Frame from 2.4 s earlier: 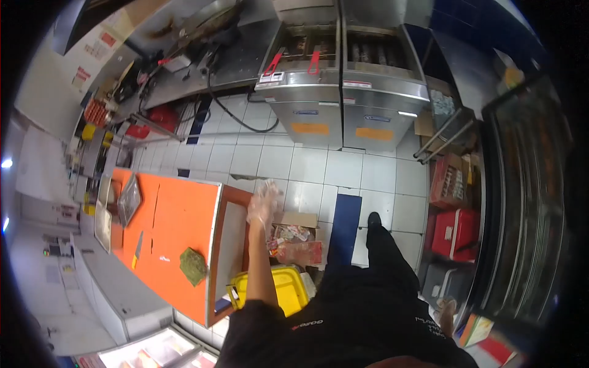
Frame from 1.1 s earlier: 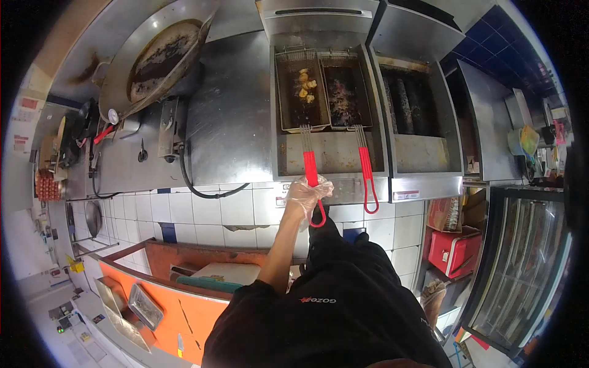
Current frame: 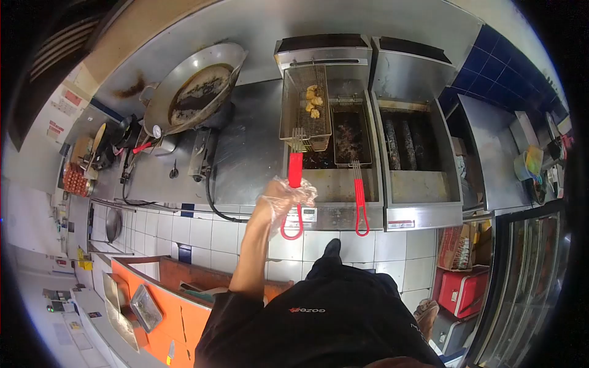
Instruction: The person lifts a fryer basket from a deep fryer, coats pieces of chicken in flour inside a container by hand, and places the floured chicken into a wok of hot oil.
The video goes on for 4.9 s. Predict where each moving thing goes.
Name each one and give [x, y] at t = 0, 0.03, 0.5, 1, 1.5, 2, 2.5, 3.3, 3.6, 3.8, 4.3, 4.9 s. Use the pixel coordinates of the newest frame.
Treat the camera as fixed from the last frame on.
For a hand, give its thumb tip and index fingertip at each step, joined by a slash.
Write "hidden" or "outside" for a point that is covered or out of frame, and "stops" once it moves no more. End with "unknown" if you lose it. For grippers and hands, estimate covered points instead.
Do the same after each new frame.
wire fryer basket with red handle: [306, 109] [306, 108] [311, 118] [311, 126] stops
shallow metal tray: [145, 307] [145, 307] [145, 307] [145, 307] [147, 308] [132, 307] [106, 288] [107, 292] stops
deep steel container of flour: [121, 322] [121, 322] [121, 322] [121, 322] [121, 322] [121, 322] [121, 322] [129, 328] [141, 335] [149, 335] [173, 324] [177, 317]
pile of chicken pieces: hidden hidden hidden hidden [130, 328] [130, 328] [130, 328] [130, 328] [144, 335] [151, 334] [173, 325] [187, 322]
left hand: [313, 196]/[311, 193] [311, 197]/[309, 193] [314, 195]/[316, 195] [186, 282]/[198, 273] [157, 310]/[160, 305] [141, 305]/[144, 303] [107, 279]/[109, 274] [131, 337]/[136, 336] [140, 334]/[145, 335] [147, 330]/[152, 331] [177, 324]/[184, 325] [169, 336]/[176, 342]
right hand: [433, 300]/[426, 304] [433, 299]/[426, 304] [454, 263]/[453, 272] [379, 217]/[378, 200] [119, 231]/[119, 235] [98, 241]/[98, 243] [91, 255]/[92, 259] [101, 267]/[102, 269] [102, 286]/[104, 288] [108, 318]/[110, 317] [152, 321]/[154, 322] [161, 332]/[164, 332]

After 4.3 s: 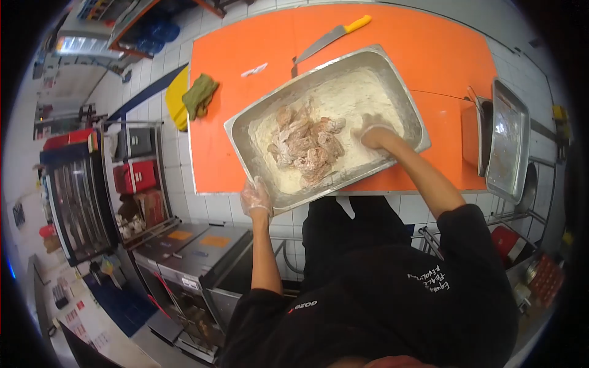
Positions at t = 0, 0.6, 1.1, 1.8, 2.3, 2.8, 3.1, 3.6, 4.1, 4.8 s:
deep steel container of flour: [327, 129] [319, 145] stops
pile of chicken pieces: [306, 144] [293, 150] [306, 148] [304, 152] [301, 139] [305, 140] [299, 144] [300, 148] [295, 143] [298, 156]
left hand: [260, 179]/[254, 178] [247, 166]/[236, 157] [282, 113]/[280, 116] [288, 167]/[283, 149] [283, 149]/[271, 132] [277, 106]/[286, 108] [276, 128]/[279, 120] [294, 149]/[268, 145] [266, 134]/[254, 124] [277, 155]/[260, 140]
right hand: [361, 128]/[368, 118] [305, 132]/[316, 124] [310, 112]/[320, 108] [328, 149]/[342, 145] [302, 149]/[309, 136] [315, 111]/[316, 104] [303, 139]/[303, 127] [314, 139]/[315, 143] [327, 119]/[332, 111] [305, 159]/[308, 136]

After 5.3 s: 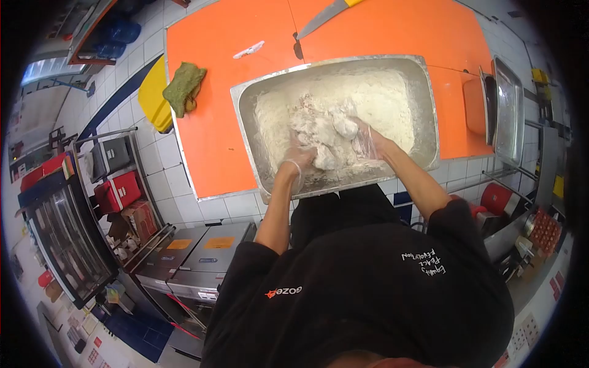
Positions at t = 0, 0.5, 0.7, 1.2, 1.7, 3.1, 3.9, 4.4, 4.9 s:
pile of chicken pieces: [325, 132] [320, 131] [320, 132] [312, 139] [325, 139] [330, 130] [329, 127] [328, 121] [332, 135]
left hand: [318, 155]/[300, 126] [282, 108]/[267, 100] [288, 97]/[281, 98] [305, 145]/[293, 125] [303, 126]/[283, 124] [306, 132]/[284, 120] [289, 108]/[284, 100] [287, 95]/[297, 88] [309, 138]/[282, 128]
right hand: [349, 118]/[334, 129] [361, 100]/[368, 81] [329, 96]/[332, 86] [320, 147]/[312, 129] [345, 118]/[341, 120] [375, 116]/[371, 109] [357, 105]/[355, 96] [332, 78]/[322, 79] [362, 126]/[361, 121]

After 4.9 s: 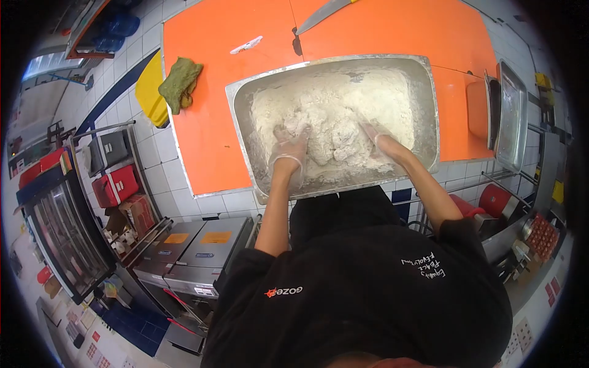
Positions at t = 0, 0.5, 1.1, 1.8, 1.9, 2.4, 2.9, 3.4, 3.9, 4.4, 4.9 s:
pile of chicken pieces: [329, 134] [327, 112] [329, 115] [330, 137] [328, 135] [317, 119] [319, 112] [316, 136] [323, 140] [322, 140] [320, 117]
left hand: [306, 138]/[279, 126] [292, 110]/[291, 95] [299, 86]/[304, 81] [315, 134]/[289, 129] [316, 131]/[300, 127] [274, 110]/[265, 105] [293, 85]/[304, 83] [307, 163]/[293, 132] [292, 141]/[269, 136] [308, 135]/[292, 134] [290, 97]/[280, 91]
right hand: [361, 127]/[360, 121] [355, 112]/[357, 101] [341, 75]/[329, 77] [353, 122]/[349, 123] [346, 119]/[344, 122] [353, 110]/[352, 96] [330, 74]/[321, 73] [318, 167]/[311, 141] [373, 123]/[376, 115] [338, 129]/[335, 135] [360, 97]/[356, 89]

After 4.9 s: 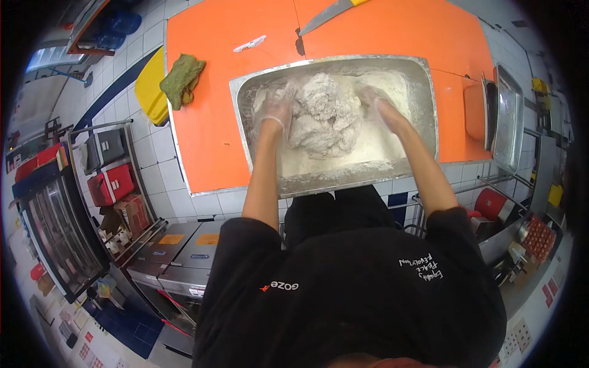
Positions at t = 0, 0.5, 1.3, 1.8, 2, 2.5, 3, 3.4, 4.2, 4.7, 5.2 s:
pile of chicken pieces: [322, 115] [333, 120] [335, 126] [341, 124] [345, 125] [343, 131] [331, 138] [296, 227] stops
small floured chicken piece: hidden hidden hidden hidden hidden hidden hidden [274, 189] [322, 357] stops
left hand: [293, 94]/[283, 89] [321, 133]/[310, 108] [308, 135]/[293, 125] [332, 152]/[325, 136] [327, 145]/[319, 131] [303, 140]/[304, 136] [300, 143]/[313, 134] [309, 278]/[309, 265] [324, 327]/[321, 323] [309, 320]/[307, 314] [311, 201]/[306, 190]
right hand: [361, 96]/[358, 89] [347, 116]/[344, 100] [363, 108]/[360, 99] [367, 117]/[368, 97] [375, 116]/[370, 97] [365, 103]/[355, 100] [354, 122]/[347, 122] [283, 233]/[277, 215] outside outside [331, 126]/[330, 116]

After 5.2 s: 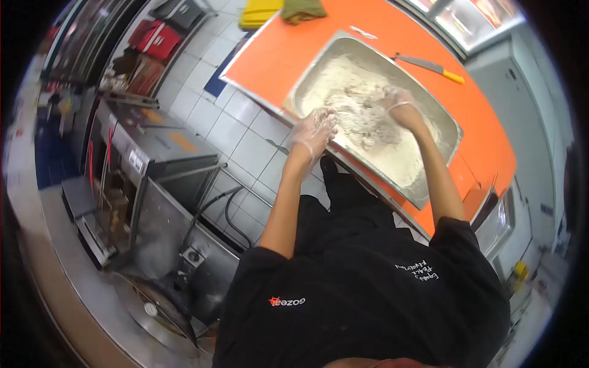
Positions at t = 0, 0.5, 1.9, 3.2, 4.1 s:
pile of chicken pieces: [364, 118] [374, 107] [354, 112] hidden hidden
large floured chicken piece: hidden [391, 120] [391, 126] [155, 114] [126, 141]
left hand: [334, 120]/[335, 115] [342, 105]/[342, 92] [365, 96]/[357, 78] [189, 254]/[201, 254] [192, 259]/[189, 252]
right hand: [380, 101]/[382, 99] [403, 122]/[403, 113] [390, 117]/[380, 115] [148, 104]/[148, 111] [117, 131]/[123, 135]

